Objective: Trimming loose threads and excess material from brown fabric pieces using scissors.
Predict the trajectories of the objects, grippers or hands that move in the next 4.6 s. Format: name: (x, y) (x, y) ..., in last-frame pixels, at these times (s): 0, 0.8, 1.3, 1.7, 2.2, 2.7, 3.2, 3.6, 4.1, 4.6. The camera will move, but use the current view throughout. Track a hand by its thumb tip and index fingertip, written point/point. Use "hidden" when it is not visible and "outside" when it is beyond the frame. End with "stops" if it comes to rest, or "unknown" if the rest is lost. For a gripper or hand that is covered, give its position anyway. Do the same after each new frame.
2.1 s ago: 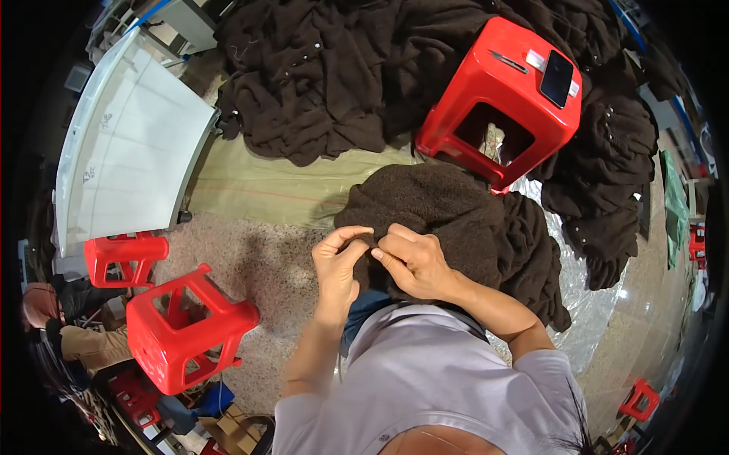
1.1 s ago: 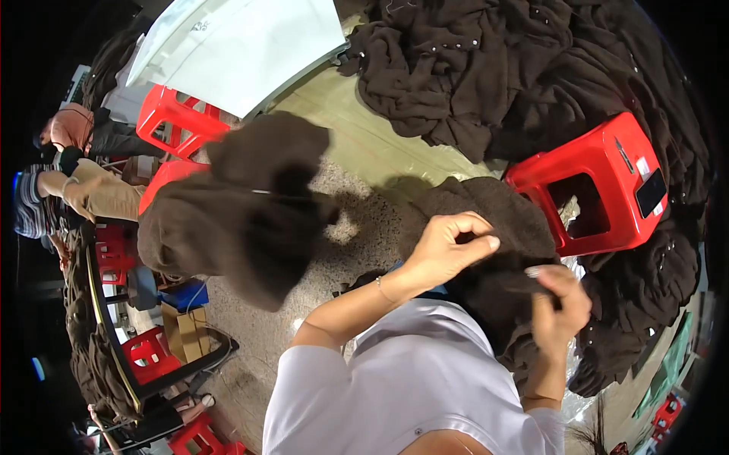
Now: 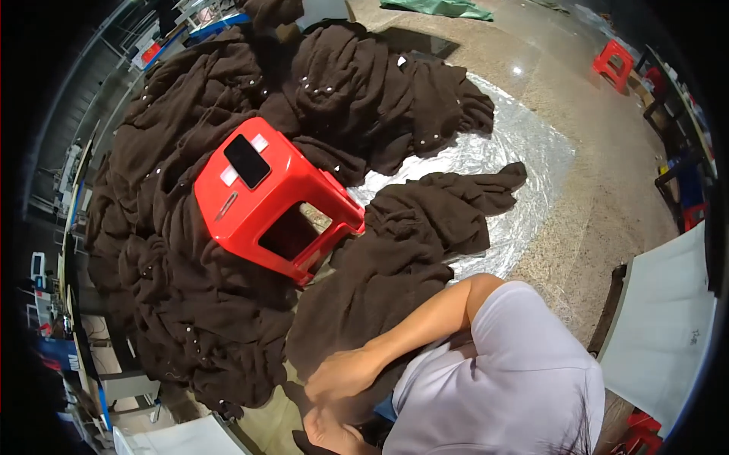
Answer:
brown knit cardigan: (359, 313) (323, 382) (334, 378) (342, 413) (310, 400) (300, 380) (298, 378) (304, 368) (306, 355) (315, 346)
left hand: (322, 409)/(317, 407) (352, 390)/(342, 384) (339, 411)/(336, 410) (331, 408)/(326, 404) (332, 409)/(327, 406) (317, 403)/(316, 399) (316, 403)/(311, 400) (329, 402)/(321, 401) (329, 407)/(319, 409) (319, 407)/(313, 406)
right hand: (336, 399)/(330, 396) (344, 371)/(335, 377) (324, 327)/(315, 332) (332, 407)/(328, 417) (343, 404)/(333, 410) (338, 392)/(315, 405) (331, 390)/(313, 402) (330, 388)/(317, 390) (333, 399)/(327, 395) (322, 404)/(321, 400)

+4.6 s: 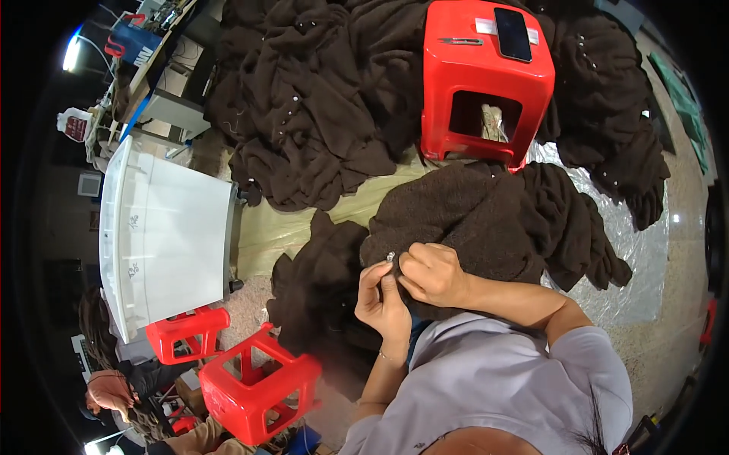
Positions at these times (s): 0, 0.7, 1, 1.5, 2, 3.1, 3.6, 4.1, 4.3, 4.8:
brown knit cardigan: (456, 222) (442, 238) (272, 50) hidden hidden hidden hidden hidden hidden hidden
brown knit cardigan: (319, 296) (319, 296) (319, 296) (319, 296) (343, 302) (198, 286) (448, 178) (554, 141) (529, 214) (533, 224)
left hand: (388, 272)/(388, 266) (382, 287)/(377, 271) (161, 125)/(142, 116) (332, 321)/(302, 342) (373, 319)/(344, 316) (86, 351)/(71, 351) unknown
right hand: (400, 273)/(408, 270) (501, 259)/(487, 247) outside (544, 177)/(546, 152) (565, 261)/(552, 242) (447, 210)/(451, 135) unknown

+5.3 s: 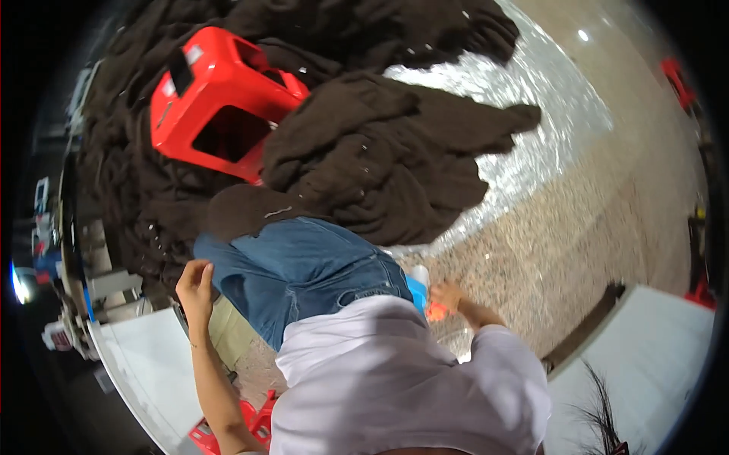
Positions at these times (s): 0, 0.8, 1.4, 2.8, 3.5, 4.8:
brown knit cardigan: (382, 157) (374, 154) (214, 247) (213, 264) (243, 241) (212, 279)
orange-handled trimming tool: (436, 308) (469, 203) (178, 129) (131, 366) (132, 312) (136, 358)
left hand: (207, 270)/(206, 270) (330, 204)/(323, 170) (137, 311)/(140, 290) (245, 321)/(241, 323) (212, 273)/(214, 277) (238, 323)/(221, 324)
right hand: (436, 298)/(431, 295) (474, 225)/(476, 216) (277, 156)/(268, 117) (268, 296)/(267, 274) (243, 248)/(248, 229) (254, 284)/(259, 266)

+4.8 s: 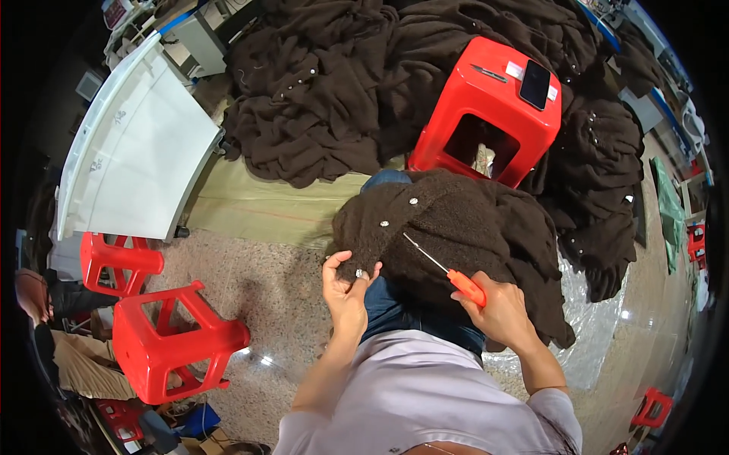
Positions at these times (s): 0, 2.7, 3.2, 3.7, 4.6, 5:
orange-handled trimming tool: (456, 279) hidden (480, 281) (442, 230) (443, 245) (439, 268)
brown knit cardigan: hidden (515, 127) (436, 237) (434, 193) (427, 201) (399, 225)
left hand: (367, 273)/(347, 252) (339, 154)/(392, 139) (360, 258)/(354, 249) (396, 164)/(397, 134) (319, 160)/(339, 144) (284, 223)/(304, 208)

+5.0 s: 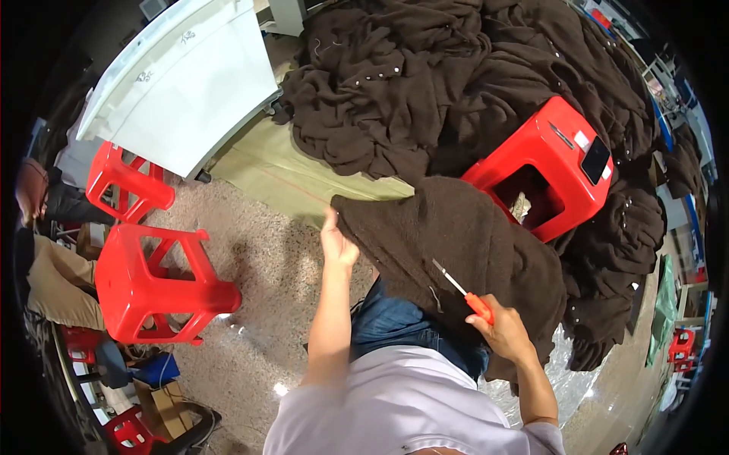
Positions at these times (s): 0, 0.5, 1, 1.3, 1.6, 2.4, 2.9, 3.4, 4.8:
orange-handled trimming tool: (472, 300) (413, 264) (409, 273) (416, 285) (413, 287) (406, 284) (396, 290) (438, 303) (565, 323)
brown knit cardigan: (456, 250) (440, 234) (443, 243) (449, 244) (451, 244) (449, 243) (449, 247) (462, 249) hidden
left hand: (331, 206)/(354, 198) (351, 235)/(343, 209) (349, 244)/(342, 218) (347, 238)/(348, 227) (346, 237)/(344, 229) (337, 239)/(335, 233) (339, 261)/(335, 233) (379, 272)/(376, 253) (208, 106)/(203, 97)
right hand: (467, 320)/(481, 308) (411, 282)/(435, 272) (409, 293)/(430, 281) (416, 303)/(439, 292) (415, 304)/(436, 293) (408, 303)/(427, 291) (399, 308)/(417, 294) (438, 318)/(458, 309) (557, 329)/(570, 325)

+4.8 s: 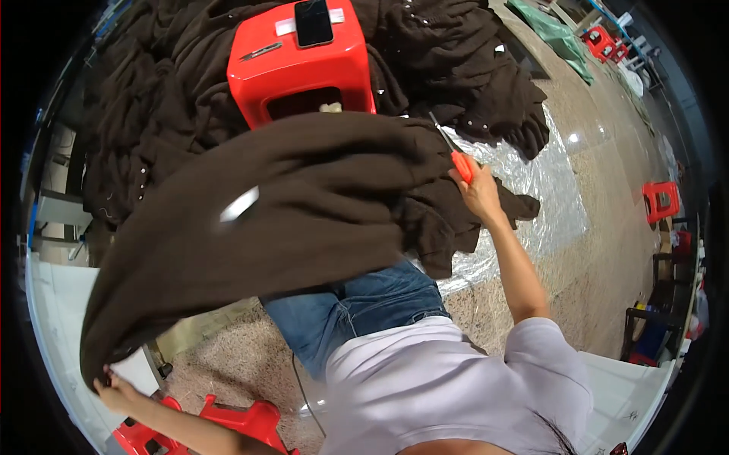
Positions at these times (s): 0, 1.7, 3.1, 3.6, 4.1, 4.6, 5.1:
orange-handled trimming tool: (458, 159) (331, 169) (326, 72) hidden (483, 191) (395, 246) (352, 279)
brown knit cardigan: (262, 216) (210, 337) stops
brown knit cardigan: hidden (294, 251) (197, 248) (164, 198) (342, 243) (317, 278) (308, 272)
left hand: (106, 363)/(100, 362) (206, 390)/(198, 376) unknown
right hand: (456, 173)/(465, 154) (335, 205)/(326, 160) (338, 126)/(317, 101) unknown

